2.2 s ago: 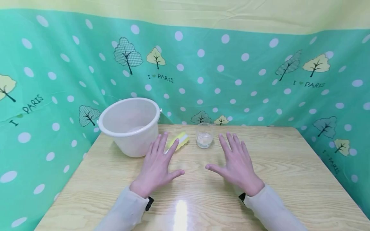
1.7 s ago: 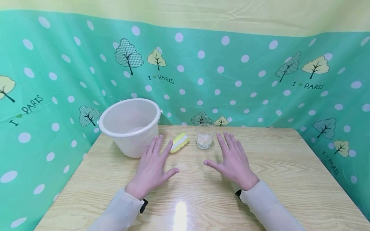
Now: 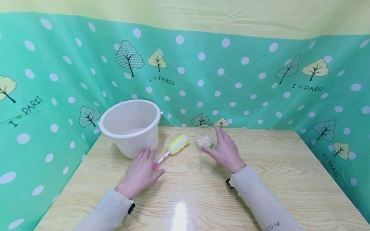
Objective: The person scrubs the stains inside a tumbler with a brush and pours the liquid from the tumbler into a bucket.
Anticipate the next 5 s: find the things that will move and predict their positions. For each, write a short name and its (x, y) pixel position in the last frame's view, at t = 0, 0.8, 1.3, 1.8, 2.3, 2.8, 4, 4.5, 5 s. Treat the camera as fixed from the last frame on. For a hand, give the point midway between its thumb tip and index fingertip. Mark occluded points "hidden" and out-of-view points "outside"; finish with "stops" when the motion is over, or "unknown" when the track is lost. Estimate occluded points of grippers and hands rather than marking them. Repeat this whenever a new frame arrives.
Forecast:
left hand: (157, 161) (155, 169) (154, 171) (153, 172) (153, 172) (152, 170) (148, 164) (150, 161) (150, 161)

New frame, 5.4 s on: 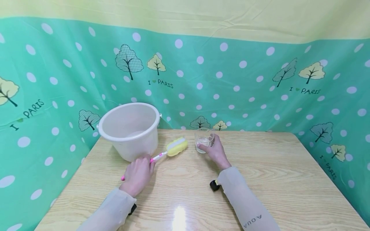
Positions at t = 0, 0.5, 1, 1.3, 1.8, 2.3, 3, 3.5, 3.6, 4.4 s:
yellow sponge brush with pink and white handle: (158, 157) (159, 158) (159, 154) (159, 153) (164, 151) (163, 148) (170, 143) (173, 141) (175, 140) (180, 133)
left hand: (149, 166) (149, 167) (149, 164) (150, 163) (155, 160) (155, 157) (162, 150) (165, 146) (166, 144) (169, 136)

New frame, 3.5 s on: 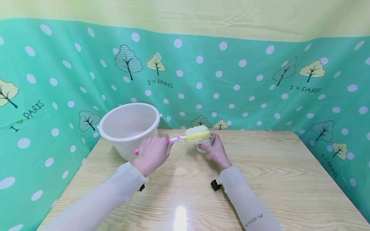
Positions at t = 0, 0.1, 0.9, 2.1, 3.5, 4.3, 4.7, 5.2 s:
yellow sponge brush with pink and white handle: (173, 141) (175, 140) (180, 133) (189, 124) (199, 120) (202, 122) (205, 122) (205, 121)
left hand: (165, 145) (166, 144) (169, 136) (180, 120) (196, 117) (199, 120) (203, 119) (202, 117)

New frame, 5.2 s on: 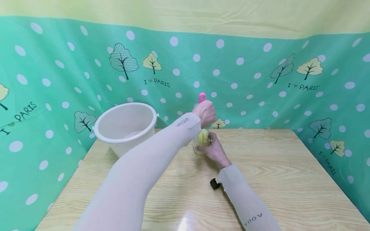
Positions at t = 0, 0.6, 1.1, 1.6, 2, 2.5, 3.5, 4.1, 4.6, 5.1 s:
left hand: (200, 117) (197, 119) (199, 122) (205, 120) (203, 118) (197, 118) (198, 123) (202, 119) (193, 118) (193, 122)

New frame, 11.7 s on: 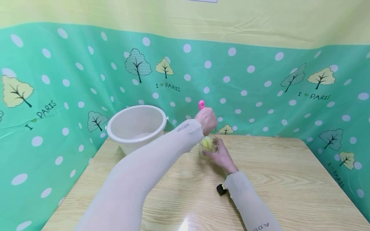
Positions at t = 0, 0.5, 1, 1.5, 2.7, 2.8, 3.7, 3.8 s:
yellow sponge brush with pink and white handle: (205, 127) (209, 127) (212, 128) (211, 127) (205, 128) stops
left hand: (202, 125) (208, 126) (210, 124) (207, 121) (202, 126) (203, 127) stops

